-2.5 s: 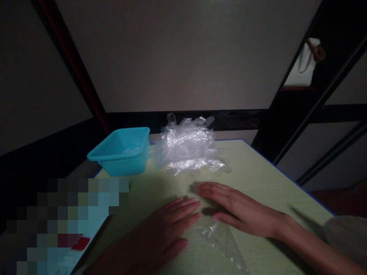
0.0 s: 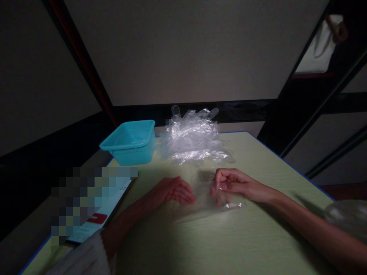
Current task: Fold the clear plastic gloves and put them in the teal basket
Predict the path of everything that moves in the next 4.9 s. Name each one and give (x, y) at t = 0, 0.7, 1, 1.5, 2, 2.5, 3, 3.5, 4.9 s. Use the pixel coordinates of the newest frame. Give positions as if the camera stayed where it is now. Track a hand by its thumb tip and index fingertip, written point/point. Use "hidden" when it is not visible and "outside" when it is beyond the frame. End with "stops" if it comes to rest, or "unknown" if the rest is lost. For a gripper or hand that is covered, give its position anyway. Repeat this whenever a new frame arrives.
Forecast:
clear plastic glove: (205, 199) (202, 190) (201, 188) (200, 186) (200, 189) (200, 190) (199, 190) (198, 192) (198, 187)
left hand: (185, 178)/(191, 194) (187, 176)/(179, 180) (183, 171)/(178, 176) (188, 193)/(182, 170) (185, 207)/(184, 171) (186, 202)/(183, 172) (187, 196)/(179, 168) (190, 197)/(183, 170) (185, 192)/(179, 160)
right hand: (219, 187)/(221, 190) (223, 185)/(208, 169) (215, 187)/(210, 163) (215, 181)/(211, 165) (214, 187)/(210, 171) (214, 190)/(210, 171) (215, 193)/(206, 168) (218, 213)/(201, 172) (214, 188)/(205, 172)

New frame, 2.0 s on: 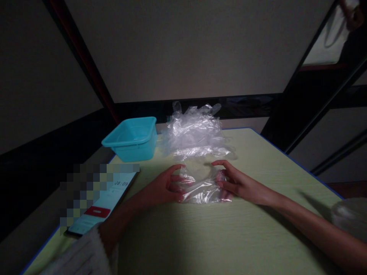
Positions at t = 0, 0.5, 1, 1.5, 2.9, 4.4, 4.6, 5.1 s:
left hand: (186, 202)/(185, 168) (187, 198)/(184, 168) (188, 192)/(181, 164) (191, 193)/(184, 167) (186, 188)/(180, 156) (178, 181)/(181, 169) (188, 191)/(193, 177) (205, 235)/(213, 196)
right hand: (215, 183)/(212, 167) (215, 186)/(212, 167) (217, 189)/(208, 165) (219, 209)/(203, 168) (216, 184)/(207, 169) (219, 176)/(208, 170) (211, 188)/(199, 174) (220, 180)/(204, 168)

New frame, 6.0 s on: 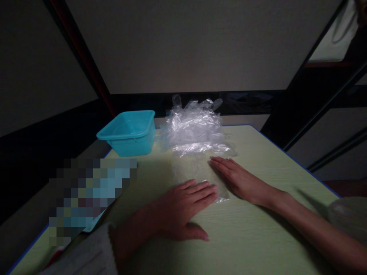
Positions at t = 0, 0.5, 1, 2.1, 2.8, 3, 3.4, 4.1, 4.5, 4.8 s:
clear plastic glove: (200, 177) (199, 177) (201, 181) (199, 183) (198, 183) (198, 183) (197, 184) (199, 185) stops
left hand: (213, 245)/(221, 197) (213, 246)/(220, 198) (199, 229)/(203, 187) (188, 205)/(191, 177) (186, 205)/(188, 175) (186, 214)/(189, 174) (186, 193)/(188, 167) (187, 212)/(188, 172) (207, 198)/(202, 174) (201, 197)/(199, 175)
right hand: (225, 176)/(209, 163) (224, 175)/(209, 162) (217, 201)/(204, 171) (213, 203)/(201, 174) (214, 202)/(201, 172) (215, 202)/(202, 172) (215, 198)/(201, 172) (222, 209)/(206, 171) (200, 197)/(196, 170) (202, 197)/(198, 172)

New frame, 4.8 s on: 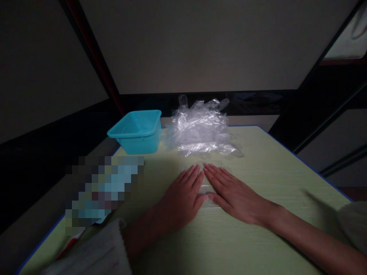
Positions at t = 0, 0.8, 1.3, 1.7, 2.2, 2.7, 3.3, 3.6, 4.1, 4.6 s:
clear plastic glove: (205, 186) (206, 185) (208, 185) (208, 184) (208, 183) (207, 178) (212, 172) (216, 180) (211, 194) (211, 198)
left hand: (206, 197)/(204, 175) (206, 202)/(200, 170) (197, 206)/(199, 195) (200, 210)/(199, 195) (197, 205)/(198, 194) (193, 194)/(197, 192) (190, 177)/(195, 182) (194, 174)/(194, 184) (186, 174)/(187, 182) (179, 172)/(181, 163)
right hand: (207, 197)/(203, 172) (219, 203)/(209, 168) (232, 210)/(228, 208) (234, 207)/(224, 205) (228, 191)/(228, 199) (229, 179)/(231, 185) (237, 164)/(237, 171) (239, 161)/(242, 170) (221, 168)/(228, 177) (229, 167)/(223, 166)

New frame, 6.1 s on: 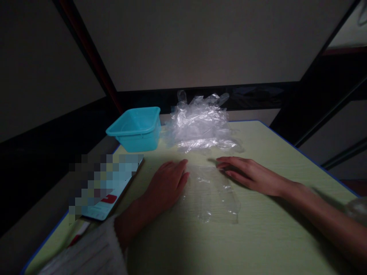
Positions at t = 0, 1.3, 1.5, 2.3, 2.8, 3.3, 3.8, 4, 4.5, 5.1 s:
clear plastic glove: (208, 192) (194, 209) (195, 209) (203, 196) (203, 195) (204, 195) (204, 194) stops
left hand: (186, 173)/(189, 165) (183, 166)/(184, 158) (186, 167)/(187, 158) (184, 163)/(185, 158) (186, 169)/(189, 163) (202, 208)/(201, 171) (197, 197)/(199, 169) (196, 195)/(198, 168) (187, 177)/(192, 159) (186, 175)/(192, 163)
right hand: (226, 172)/(215, 164) (223, 205)/(223, 211) (215, 201)/(206, 183) (221, 197)/(211, 161) (221, 202)/(209, 179) (222, 205)/(211, 189) (222, 202)/(211, 188) (219, 200)/(207, 181) (212, 201)/(200, 178) (218, 210)/(202, 189)

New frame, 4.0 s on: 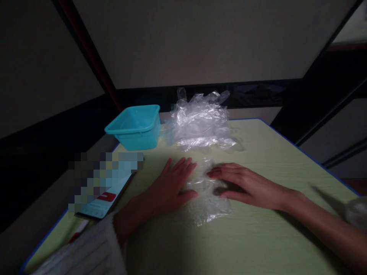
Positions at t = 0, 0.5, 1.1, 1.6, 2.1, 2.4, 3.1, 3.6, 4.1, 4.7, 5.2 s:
clear plastic glove: (203, 191) (202, 191) (200, 191) (202, 192) (203, 190) (204, 191) (203, 190) (203, 189) (202, 184) (202, 182) (201, 180)
left hand: (195, 193)/(197, 166) (187, 176)/(192, 157) (185, 173)/(191, 161) (195, 186)/(201, 170) (205, 205)/(205, 174) (206, 206)/(204, 174) (206, 204)/(205, 172) (205, 204)/(219, 180) (210, 212)/(219, 205) (206, 211)/(210, 215) (207, 208)/(208, 214)
right hand: (218, 198)/(207, 179) (211, 199)/(199, 176) (217, 208)/(202, 187) (217, 193)/(205, 177) (219, 204)/(205, 169) (222, 211)/(207, 166) (230, 205)/(233, 208) (230, 208)/(236, 220) (236, 205)/(236, 217) (240, 200)/(237, 208) (230, 204)/(228, 210)

